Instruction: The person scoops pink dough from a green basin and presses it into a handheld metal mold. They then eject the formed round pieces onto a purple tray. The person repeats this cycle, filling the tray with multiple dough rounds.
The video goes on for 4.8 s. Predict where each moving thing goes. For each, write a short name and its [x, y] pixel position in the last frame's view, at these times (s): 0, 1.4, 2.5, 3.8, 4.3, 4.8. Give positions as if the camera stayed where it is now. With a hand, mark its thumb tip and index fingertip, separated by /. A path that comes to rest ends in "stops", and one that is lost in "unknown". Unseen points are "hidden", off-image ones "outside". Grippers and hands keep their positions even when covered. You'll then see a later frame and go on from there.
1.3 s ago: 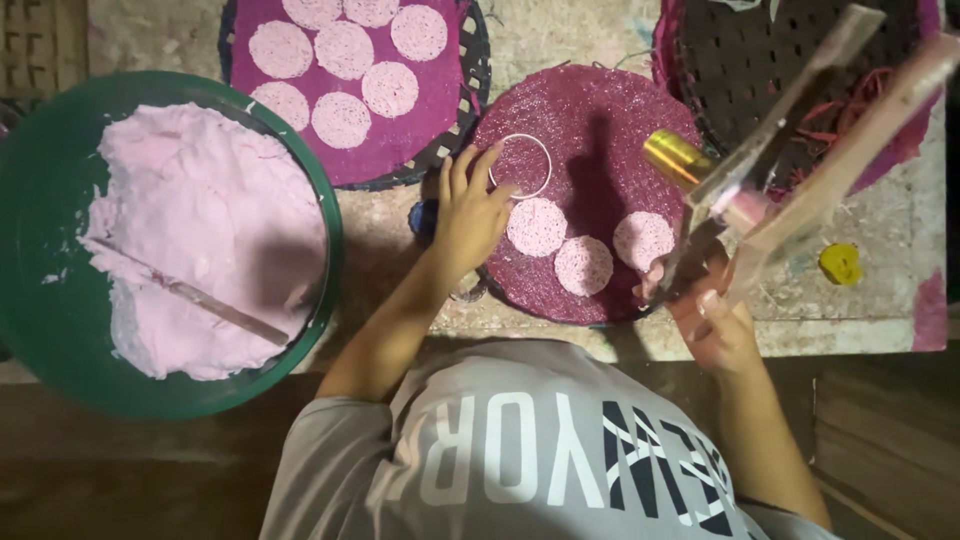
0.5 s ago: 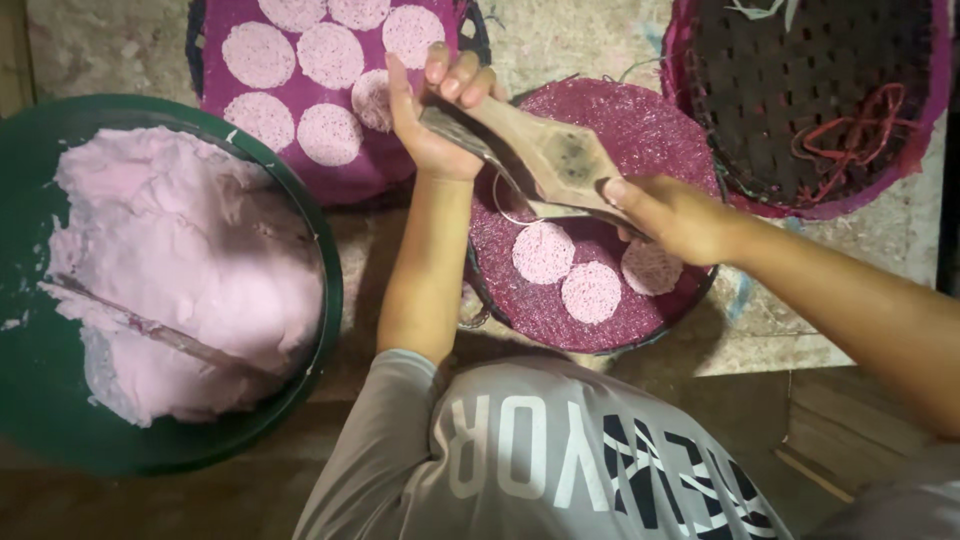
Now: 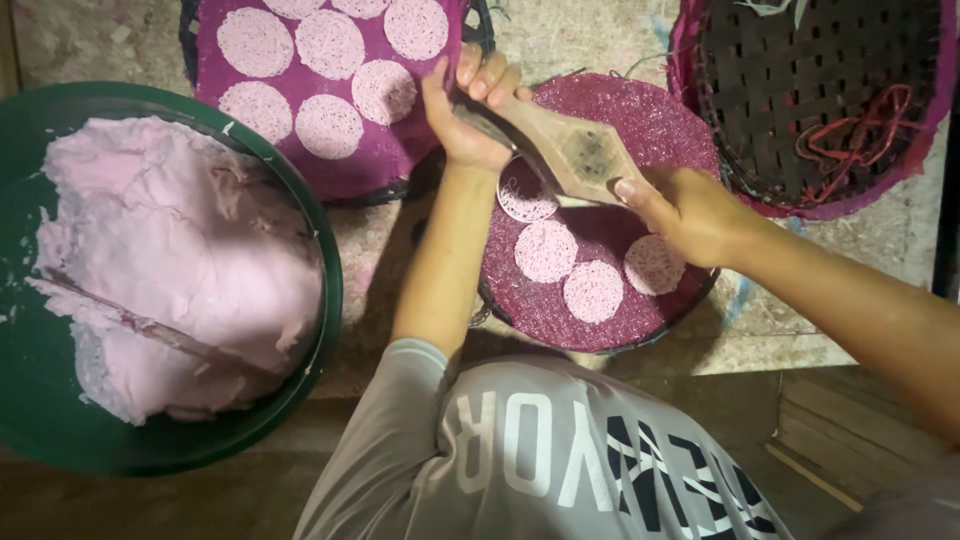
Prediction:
wooden press half with brass cylinder: [537, 177] [546, 163] [750, 204] [519, 322] [277, 519] [135, 367]
wooden press half with white plunger: [582, 156] [593, 154] [785, 228] [621, 400] outside [139, 239]
thin white ring: [526, 192] [526, 192] [551, 190] [607, 125] stops
left hand: [439, 59]/[463, 83] [476, 89]/[514, 108] [537, 231]/[573, 144] [657, 409]/[638, 387] [175, 537]/[206, 465] [186, 399]/[207, 351]
right hand: [619, 183]/[638, 211] [631, 193]/[628, 209] [774, 281]/[734, 243] [659, 330]/[697, 301] outside/[440, 526] [116, 374]/outside

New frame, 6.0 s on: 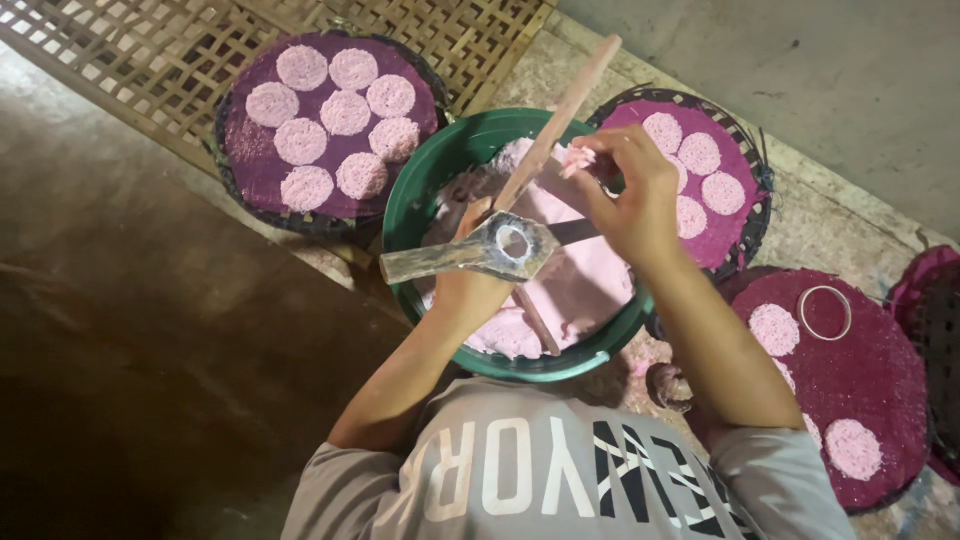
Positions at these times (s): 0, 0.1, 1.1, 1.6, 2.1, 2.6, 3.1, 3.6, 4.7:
wooden press half with brass cylinder: [507, 247] [499, 246] [404, 227] [412, 212] [506, 250] [494, 272] [494, 252] [471, 225] [606, 305]
wooden press half with white plunger: [528, 168] [520, 169] [404, 138] [417, 128] [569, 191] [575, 206] [563, 188] [517, 125] [757, 231]
wooden-handled dough knife: [535, 320] [535, 320] [520, 199] [516, 312] [557, 249] [551, 274] [538, 256] [505, 199] hidden
left hand: [534, 255]/[515, 222] [530, 253]/[507, 219] [439, 211]/[416, 199] [436, 203]/[408, 185] [545, 272]/[527, 213] [517, 268]/[507, 222] [518, 260]/[505, 234] [490, 221]/[472, 182] [614, 337]/[640, 297]
right hand: [566, 184]/[571, 156] [578, 171]/[585, 146] [540, 222]/[541, 219] [529, 326]/[519, 313] [599, 273]/[582, 249] [587, 310]/[589, 283] [555, 293]/[568, 265] [556, 252]/[540, 224] [800, 261]/[782, 152]

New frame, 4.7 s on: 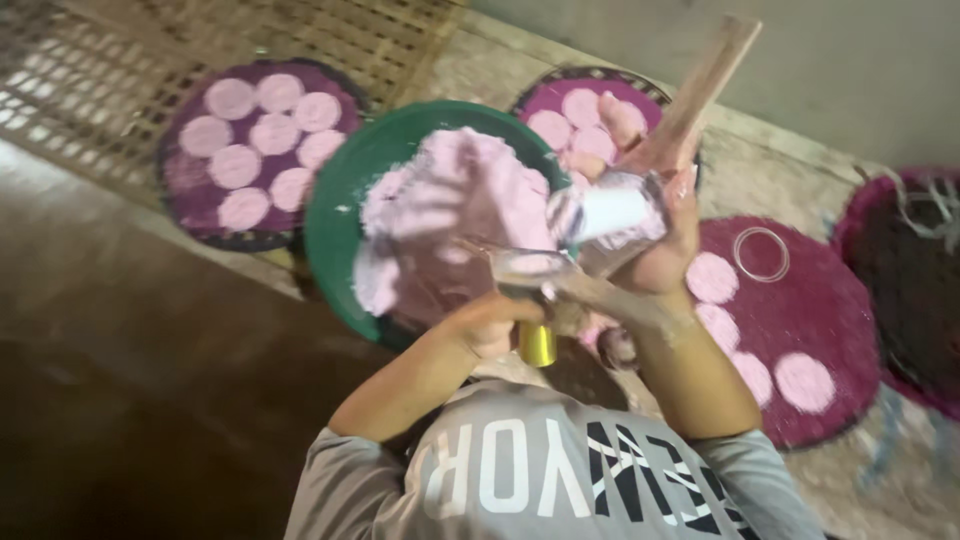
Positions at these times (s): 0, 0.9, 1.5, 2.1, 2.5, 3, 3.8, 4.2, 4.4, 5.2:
wooden press half with brass cylinder: [537, 285] [776, 337] [909, 372] [860, 353] [746, 349] [750, 333] [731, 306] [729, 327] [736, 318] [749, 302]
wooden press half with white plunger: [645, 187] [845, 400] outside [949, 411] [832, 373] [816, 333] [778, 310] [769, 323] [782, 317] [794, 322]
thin white ring: [761, 253] [761, 253] [761, 253] [731, 317] [727, 319] [721, 321] [721, 321] [721, 321] [721, 321] [688, 339]
round dark purple mesh tray: [765, 330] [765, 330] [716, 326] [779, 324] stops
left hand: [548, 315]/[569, 272] [748, 349]/[767, 335] [623, 263]/[632, 247] [677, 366]/[704, 346] [727, 235]/[765, 250] [714, 215]/[741, 226] [699, 203]/[721, 218] [694, 221]/[714, 231] [708, 216]/[728, 224] [669, 289]/[678, 277]
right hand: [679, 209]/[658, 110] [832, 487]/[784, 411] [896, 483]/[881, 414] [867, 459]/[851, 391] [883, 435]/[758, 409] [856, 379]/[800, 410] [800, 353]/[777, 376] [802, 361]/[771, 403] [807, 354]/[789, 392] [826, 361]/[782, 362]

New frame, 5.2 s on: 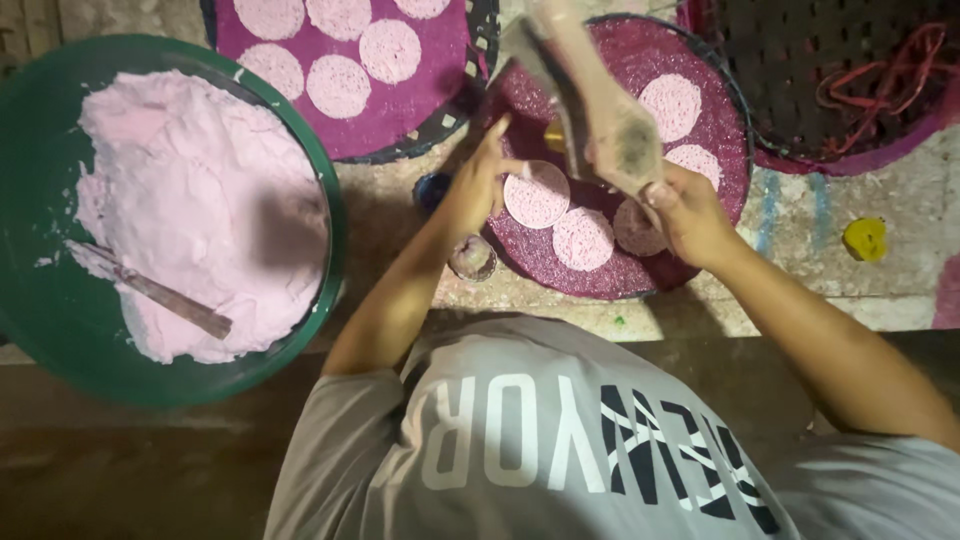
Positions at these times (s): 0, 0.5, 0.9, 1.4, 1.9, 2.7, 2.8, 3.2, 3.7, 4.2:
wooden press half with brass cylinder: [573, 135] [729, 167] [806, 199] [639, 186] [596, 150] [609, 153] [624, 146] [630, 133] [657, 107] [765, 159]
wooden press half with white plunger: [626, 143] [788, 192] [861, 233] [697, 172] [635, 128] [646, 131] [659, 121] [662, 101] [702, 98] [809, 169]
thin white ring: [535, 193] [547, 192] [622, 144] [605, 156] [605, 156] [605, 156] [605, 156] [605, 156] [606, 157] [616, 160]
left hand: [494, 146]/[507, 119] [544, 234]/[551, 134] [613, 185]/[639, 82] [562, 26]/[662, 24] [501, 23]/[536, 55] [529, 13]/[558, 52] [536, 9]/[566, 46] outside/[577, 22] [590, 101]/[592, 96] [578, 168]/[610, 124]
right hand: [658, 185]/[627, 189] [792, 251]/[729, 209] [846, 290]/[776, 247] [727, 209]/[678, 241] [678, 146]/[681, 208] [690, 144]/[690, 199] [701, 136]/[700, 181] [699, 122]/[703, 149] [740, 125]/[724, 171] [806, 221]/[743, 228]

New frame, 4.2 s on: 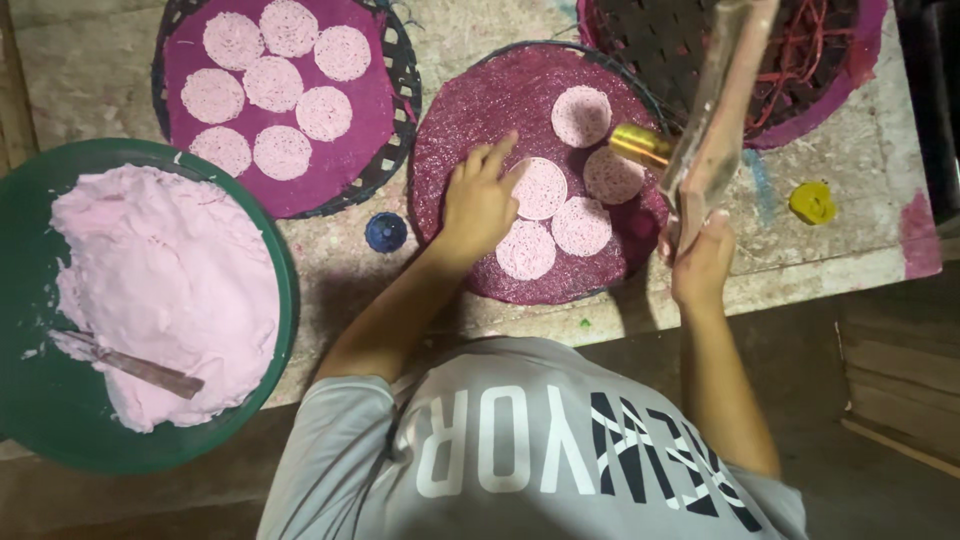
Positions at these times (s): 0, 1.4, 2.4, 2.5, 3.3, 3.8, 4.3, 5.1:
wooden press half with brass cylinder: [675, 162] [349, 475] outside outside outside [58, 448] [31, 452] [65, 414]
wooden press half with white plunger: [715, 165] [429, 488] outside outside outside outside outside [56, 302]
thin white ring: [535, 187] [395, 191] stops
wooden-handled dough knife: [132, 366] [132, 366] [117, 373] [117, 325] [167, 395] [132, 318] [63, 420] [25, 461]
left hand: [508, 200]/[527, 156] [386, 497]/[435, 415] [3, 447]/outside outside outside [76, 410]/[14, 384] [64, 411]/[8, 377] [162, 400]/[105, 369]
right hand: [723, 213]/[673, 228] [459, 458]/[430, 374] [134, 429]/[97, 391] [147, 361]/[107, 334] [163, 414]/[133, 419] [112, 344]/[122, 315] [104, 434]/[62, 425] [47, 470]/[10, 460]

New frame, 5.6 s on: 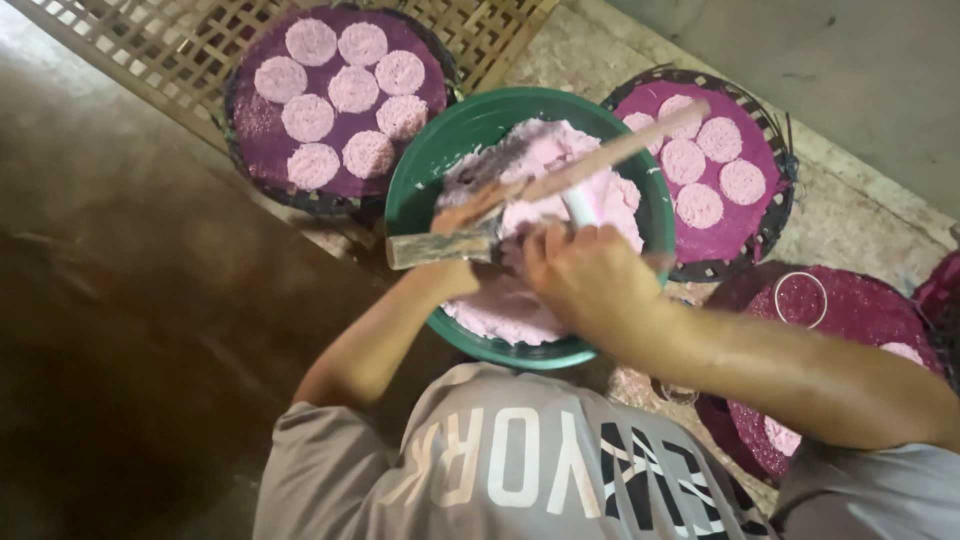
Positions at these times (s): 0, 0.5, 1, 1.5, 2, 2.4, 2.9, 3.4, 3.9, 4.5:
wooden press half with brass cylinder: [480, 243] [453, 217] [443, 172] [560, 242] [683, 378] [688, 362] [682, 357] [604, 298] [605, 280] [751, 402]
wooden press half with white plunger: [567, 177] [502, 103] [456, 72] [680, 175] [897, 353] [819, 324] [800, 313] [697, 217] [709, 194] outside
wooden-handled dough knife: [525, 252] [528, 223] [516, 224] [496, 226] [476, 228] stops
left hand: [527, 250]/[524, 206] [493, 205]/[479, 160] [465, 161]/[453, 119] [565, 282]/[614, 267] [672, 420]/[691, 393] [701, 411]/[715, 382] [691, 403]/[707, 377] [628, 325]/[638, 296] [619, 327]/[635, 308] [767, 437]/[783, 426]
right hand: [543, 277]/[554, 232] [543, 255]/[530, 209] [537, 250]/[525, 214] [727, 200]/[694, 121] outside/[953, 294] [881, 477]/[931, 481] [843, 414]/[913, 418] [890, 365]/[888, 364] [638, 321]/[642, 305] outside

